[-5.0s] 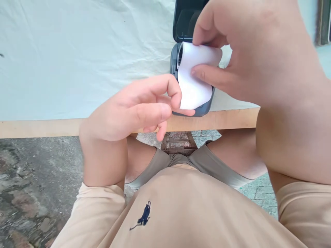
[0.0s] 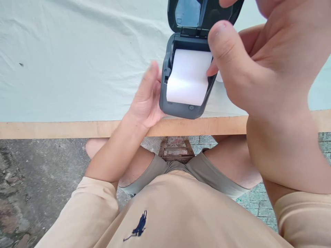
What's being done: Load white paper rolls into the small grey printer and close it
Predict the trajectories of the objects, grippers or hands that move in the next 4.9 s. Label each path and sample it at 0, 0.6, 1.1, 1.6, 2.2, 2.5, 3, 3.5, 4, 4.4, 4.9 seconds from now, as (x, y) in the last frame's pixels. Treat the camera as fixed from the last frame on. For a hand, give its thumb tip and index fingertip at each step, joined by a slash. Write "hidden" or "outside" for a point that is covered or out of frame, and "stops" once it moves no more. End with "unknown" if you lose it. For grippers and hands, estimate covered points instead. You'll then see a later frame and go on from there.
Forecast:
small grey printer: (189, 74) (189, 78) (183, 73) (183, 72) (183, 71) (183, 66) (183, 73) (188, 77) (189, 79) (189, 79) (185, 75)
white paper roll with wide black core: (191, 69) (192, 78) (233, 90) (220, 97) stops
white paper roll with narrow core: (257, 74) (257, 74) (257, 74) (257, 74) (295, 47) (191, 88) (185, 67) (191, 75) (187, 99) (185, 102) (187, 70)
left hand: (164, 58)/(184, 67) (180, 71)/(188, 73) (170, 64)/(179, 67) (171, 66)/(181, 67) (171, 63)/(182, 64) (172, 63)/(179, 69) (177, 67)/(178, 69) (188, 86)/(180, 72) (167, 60)/(181, 76) (160, 68)/(171, 75) (162, 58)/(179, 63)
right hand: (210, 33)/(197, 20) (199, 80)/(200, 75) (216, 104)/(222, 90) (247, 93)/(257, 80) (262, 87)/(277, 47) (192, 102)/(188, 87) (183, 73)/(183, 71) unknown

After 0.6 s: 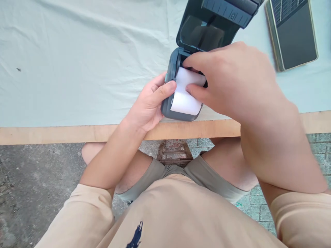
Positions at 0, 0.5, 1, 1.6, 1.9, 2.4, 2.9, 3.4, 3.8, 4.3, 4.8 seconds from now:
small grey printer: (185, 83) (180, 78) (180, 77) (180, 77) (179, 72) (179, 79) (184, 82) (186, 84) (186, 84) (182, 80) (185, 84)
white paper roll with wide black core: (189, 83) (227, 94) (215, 101) stops
white paper roll with narrow core: (249, 79) (249, 79) (249, 79) (281, 55) (188, 92) (181, 73) (187, 80) (184, 103) (182, 105) (184, 75) (187, 80)
left hand: (177, 76)/(184, 79) (167, 70)/(176, 72) (168, 72)/(178, 73) (168, 69)/(179, 70) (169, 69)/(176, 75) (174, 73)/(174, 74) (184, 90)/(177, 78) (164, 66)/(178, 81) (157, 74)/(168, 80) (160, 65)/(176, 69) (177, 79)/(180, 82)
right hand: (195, 85)/(196, 80) (212, 107)/(217, 95) (241, 97)/(250, 85) (253, 92)/(265, 55) (188, 106)/(184, 91) (179, 79)/(180, 77) unknown

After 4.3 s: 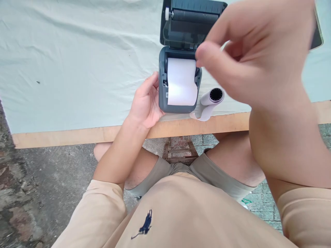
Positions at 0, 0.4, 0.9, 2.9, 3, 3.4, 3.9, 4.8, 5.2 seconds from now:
white paper roll with wide black core: (212, 99) (212, 99) (212, 99) (185, 78) (184, 98) (183, 100) (181, 98) (182, 77) (188, 82)
white paper roll with narrow core: (182, 74) (186, 78) hidden (212, 67) stops
left hand: (158, 66)/(174, 68) (174, 78)/(178, 81) (165, 76)/(176, 80) (182, 94)/(177, 80) (183, 94)/(177, 81) (176, 91)/(178, 79) (160, 68)/(177, 71) (158, 68)/(175, 72) (178, 83)/(182, 78)
right hand: (185, 45)/(198, 63) (194, 83)/(197, 77) unknown

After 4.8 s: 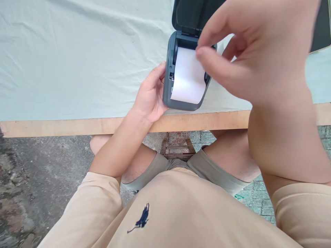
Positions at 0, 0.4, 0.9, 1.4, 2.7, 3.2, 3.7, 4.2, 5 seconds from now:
white paper roll with wide black core: (189, 68) (195, 73) (235, 56) (287, 33) (287, 33) (287, 33) (287, 33) (287, 33) hidden
white paper roll with narrow core: (223, 58) (223, 58) (223, 58) (223, 58) (202, 56) (191, 65) (189, 91) (185, 91) (190, 69)
left hand: (163, 57)/(181, 62) (185, 73)/(189, 69) (177, 61)/(185, 66) (179, 59)/(188, 63) (185, 67)/(184, 65) (185, 80)/(180, 71) (186, 86)/(182, 72) (158, 59)/(176, 60) (160, 62)/(172, 56)
right hand: (228, 20)/(211, 27) (202, 76)/(205, 70) unknown

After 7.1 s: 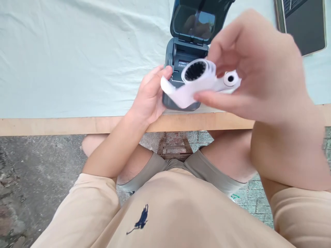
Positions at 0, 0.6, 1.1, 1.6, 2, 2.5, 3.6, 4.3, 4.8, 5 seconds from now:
small grey printer: (184, 69) (184, 75) (191, 73) (187, 76) (187, 75) (186, 75) (186, 71) (185, 71) (184, 71) (184, 73)
white paper roll with wide black core: (198, 76) (185, 74) (188, 91) (182, 96) (181, 97) (186, 72) (223, 62) stops
white paper roll with narrow core: (228, 81) (228, 81) (228, 81) (228, 81) (228, 81) (228, 81) (228, 81) (225, 82) (195, 69) (196, 59)
left hand: (168, 59)/(175, 72) (182, 76)/(179, 67) (184, 84)/(179, 71) (173, 56)/(182, 71) (159, 55)/(176, 65) (163, 44)/(183, 67) (170, 51)/(185, 60) (171, 50)/(183, 62) (175, 60)/(181, 67) (177, 61)/(184, 66)
right hand: (194, 100)/(211, 72) (183, 86)/(195, 87) (199, 37)/(201, 18) (181, 82)/(188, 44) (186, 97)/(186, 51) (196, 59)/(195, 59) (242, 88)/(253, 63) (216, 96)/(232, 77) (197, 86)/(193, 71) (201, 72)/(191, 52)

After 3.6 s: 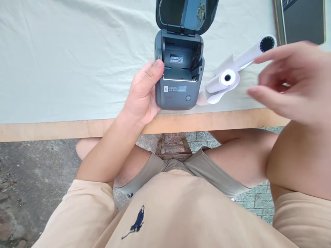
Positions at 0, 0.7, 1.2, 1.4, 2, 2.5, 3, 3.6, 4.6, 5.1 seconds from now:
small grey printer: (179, 69) (178, 69) (176, 69) (177, 72) (179, 73) (183, 72) (184, 76) (182, 69) (177, 72) (176, 71)
white paper roll with narrow core: (222, 81) (220, 80) (187, 68) (190, 56) (182, 64) (185, 74) (180, 98) (183, 73) (251, 58) (230, 85)
left hand: (160, 47)/(178, 58) (162, 47)/(176, 60) (167, 58)/(174, 65) (168, 59)/(176, 64) (178, 80)/(171, 67) (178, 90)/(172, 70) (155, 47)/(171, 70) (152, 61)/(162, 66) (162, 58)/(173, 62) (159, 56)/(176, 56)
right hand: (239, 86)/(250, 59) (212, 94)/(228, 74) (191, 86)/(185, 69) (196, 70)/(184, 49) (191, 72)/(190, 61) (222, 4)/(212, 25) (181, 84)/(191, 36) (197, 34)/(234, 44) (226, 80)/(231, 62) (241, 47)/(242, 31)

